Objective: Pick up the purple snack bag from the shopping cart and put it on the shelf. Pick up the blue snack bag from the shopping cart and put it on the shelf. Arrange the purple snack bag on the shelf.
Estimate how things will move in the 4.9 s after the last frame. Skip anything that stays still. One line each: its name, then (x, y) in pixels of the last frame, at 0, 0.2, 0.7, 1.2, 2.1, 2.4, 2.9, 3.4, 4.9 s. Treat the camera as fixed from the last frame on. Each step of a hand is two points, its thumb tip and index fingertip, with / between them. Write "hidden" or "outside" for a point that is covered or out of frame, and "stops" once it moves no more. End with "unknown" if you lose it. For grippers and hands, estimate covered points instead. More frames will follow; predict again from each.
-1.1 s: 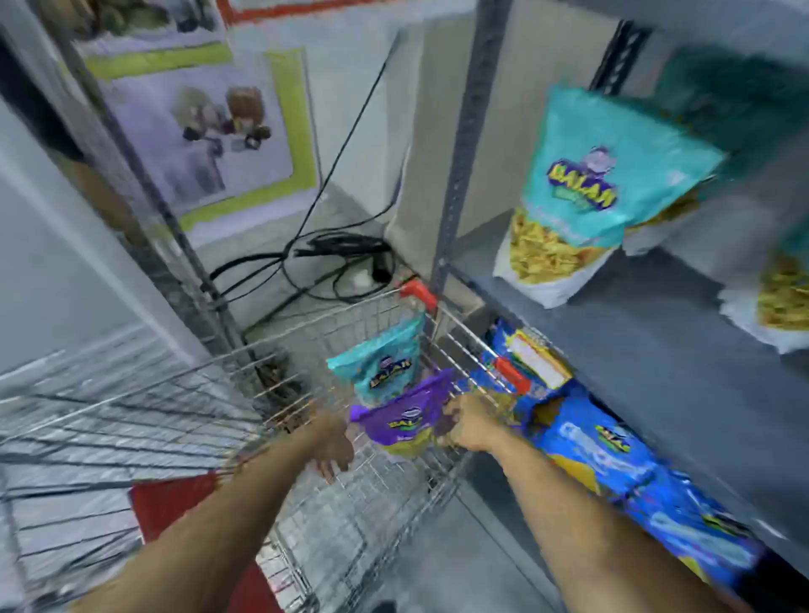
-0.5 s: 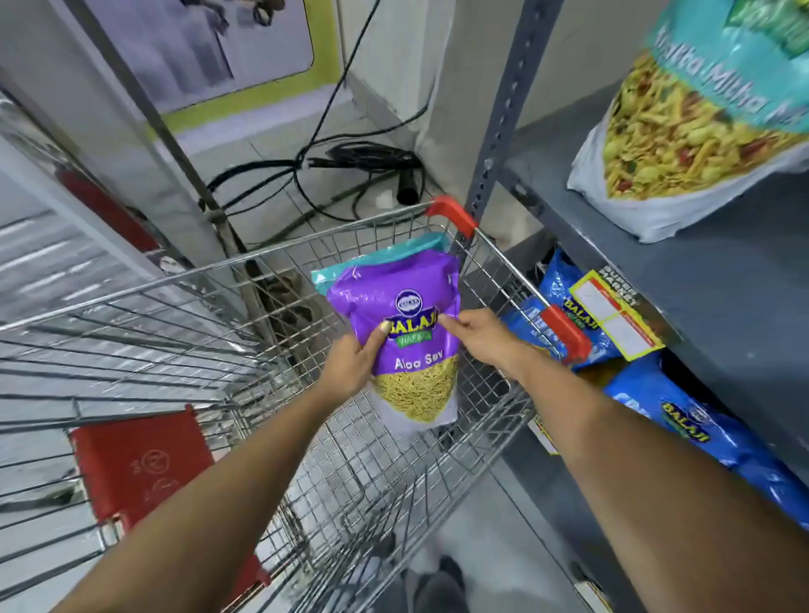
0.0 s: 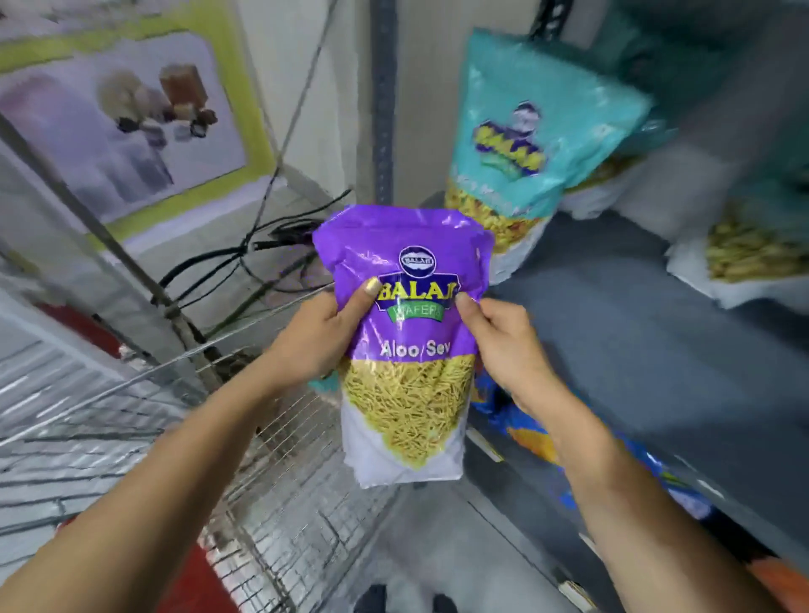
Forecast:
purple Balaji Aloo Sev bag: (407, 341) (583, 346) outside outside hidden hidden hidden outside outside
teal Balaji Khatta Mitha bag: (326, 382) (326, 382) (326, 382) (326, 382) (328, 360) (325, 367) (360, 345) (749, 283) (764, 293)
left hand: (376, 283)/(384, 311) (584, 284)/(549, 323) outside outside (307, 380)/(293, 367) (299, 360)/(300, 366) (334, 263)/(326, 296) (705, 207)/(699, 221) (498, 281)/(453, 220)
right hand: (456, 296)/(471, 340) (692, 330)/(685, 388) outside outside (356, 362)/(368, 332) (344, 345)/(343, 345) (412, 275)/(400, 278) outside (652, 380)/(708, 347)

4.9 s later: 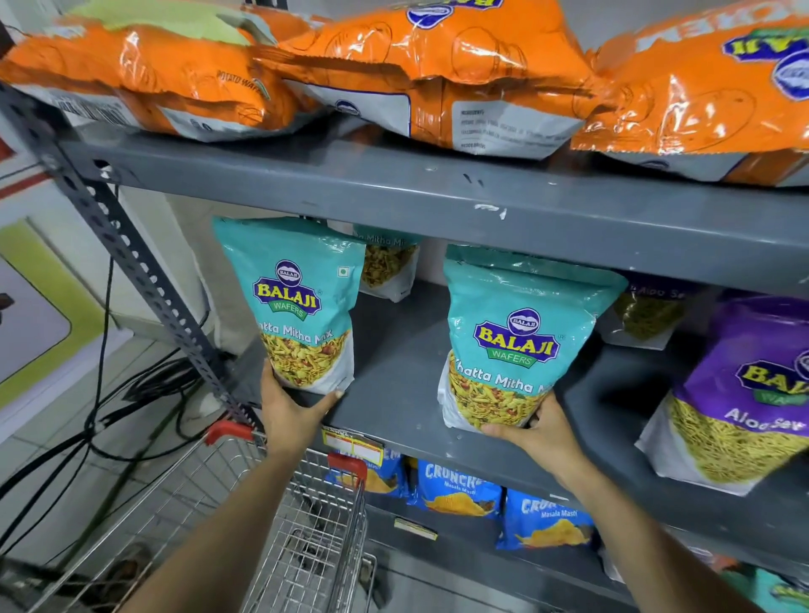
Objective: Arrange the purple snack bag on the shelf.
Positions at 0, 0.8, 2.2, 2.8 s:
purple Balaji Aloo Sev bag: (752, 398) (752, 398) (724, 396) (721, 392)
left hand: (343, 392)/(283, 352) (690, 507)/(641, 430) (718, 496)/(658, 412) (712, 494)/(653, 412)
right hand: (482, 433)/(514, 383) outside outside outside

